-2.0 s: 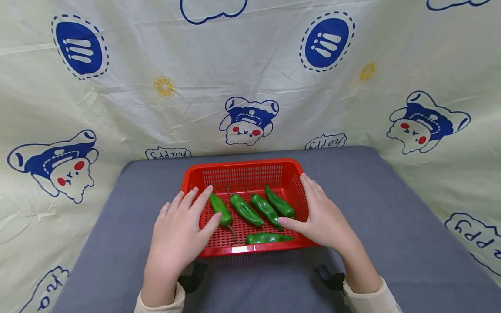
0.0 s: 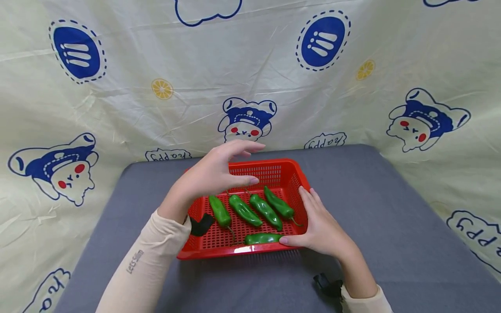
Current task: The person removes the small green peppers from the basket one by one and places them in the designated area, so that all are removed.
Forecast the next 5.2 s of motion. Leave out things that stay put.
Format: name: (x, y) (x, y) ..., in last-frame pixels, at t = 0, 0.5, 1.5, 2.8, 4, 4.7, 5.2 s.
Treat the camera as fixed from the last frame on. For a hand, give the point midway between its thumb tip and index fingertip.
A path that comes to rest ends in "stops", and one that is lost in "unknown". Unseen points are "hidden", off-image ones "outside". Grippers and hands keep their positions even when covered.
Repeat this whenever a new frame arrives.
small green pepper: (278, 203) (278, 203) (278, 203) (280, 211) (275, 206) (268, 188) (262, 171)
left hand: (270, 165) (280, 179) (288, 207) (292, 213) (288, 209) (280, 189) (274, 168)

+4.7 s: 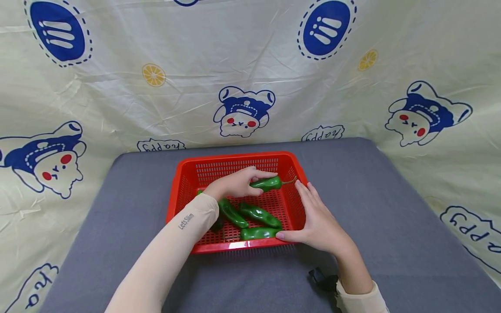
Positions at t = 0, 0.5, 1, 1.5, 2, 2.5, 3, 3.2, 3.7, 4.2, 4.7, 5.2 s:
small green pepper: (266, 183) (261, 166) (253, 157) (241, 150) (226, 147) (204, 144) (161, 143) (147, 147) (131, 169) (132, 188) (136, 198) (135, 202)
left hand: (278, 184) (273, 162) (266, 153) (257, 146) (243, 144) (224, 140) (187, 139) (173, 141) (156, 163) (153, 183) (157, 191) (160, 197)

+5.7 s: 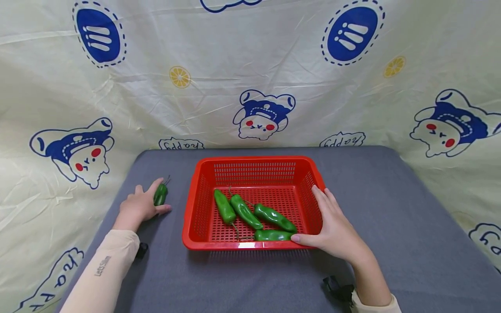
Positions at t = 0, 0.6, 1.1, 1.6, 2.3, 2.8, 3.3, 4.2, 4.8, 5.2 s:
small green pepper: (274, 217) (274, 217) (274, 217) (274, 217) (274, 217) (274, 217) (281, 220) (283, 216) (275, 194) (268, 187)
left hand: (178, 191) (195, 164) (243, 161) (278, 188) (290, 208) (288, 219) (289, 224) (293, 222) (292, 198) (287, 189)

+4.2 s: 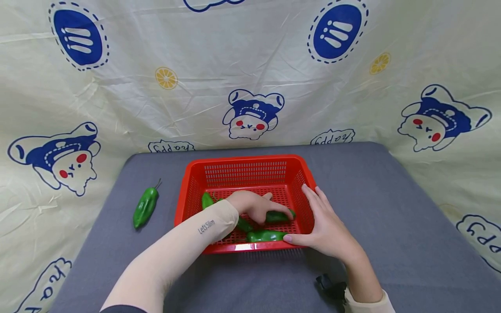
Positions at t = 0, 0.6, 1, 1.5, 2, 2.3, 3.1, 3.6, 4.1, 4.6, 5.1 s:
small green pepper: (275, 216) (265, 194) (258, 187) (246, 181) (222, 178) (212, 175) (160, 178) (147, 194) (158, 207) (161, 212) (160, 214)
left hand: (285, 221) (284, 197) (278, 188) (267, 179) (247, 173) (237, 169) (187, 169) (173, 184) (184, 198) (186, 205) (186, 209)

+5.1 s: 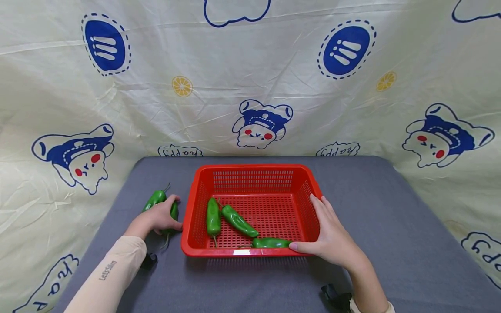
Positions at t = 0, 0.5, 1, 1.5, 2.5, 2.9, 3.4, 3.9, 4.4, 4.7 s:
small green pepper: (239, 222) (239, 222) (239, 222) (239, 222) (239, 222) (239, 222) (239, 222) (244, 226) (249, 222) (250, 222)
left hand: (194, 212) (192, 213) (187, 188) (217, 171) (252, 195) (259, 209) (256, 225) (253, 228) (262, 227) (266, 225)

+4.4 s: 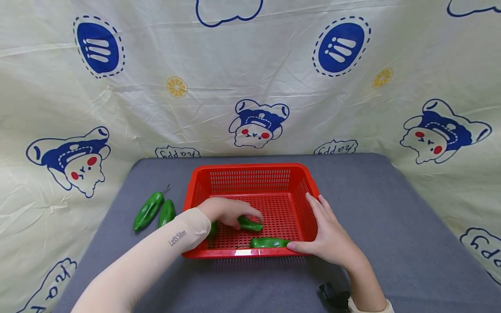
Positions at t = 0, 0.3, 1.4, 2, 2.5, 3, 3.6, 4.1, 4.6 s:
small green pepper: (246, 223) (247, 222) (242, 219) (244, 209) (244, 195) (236, 181) (207, 169) (179, 168) (170, 176)
left hand: (260, 227) (264, 225) (260, 221) (263, 209) (265, 189) (253, 171) (224, 157) (193, 155) (183, 165)

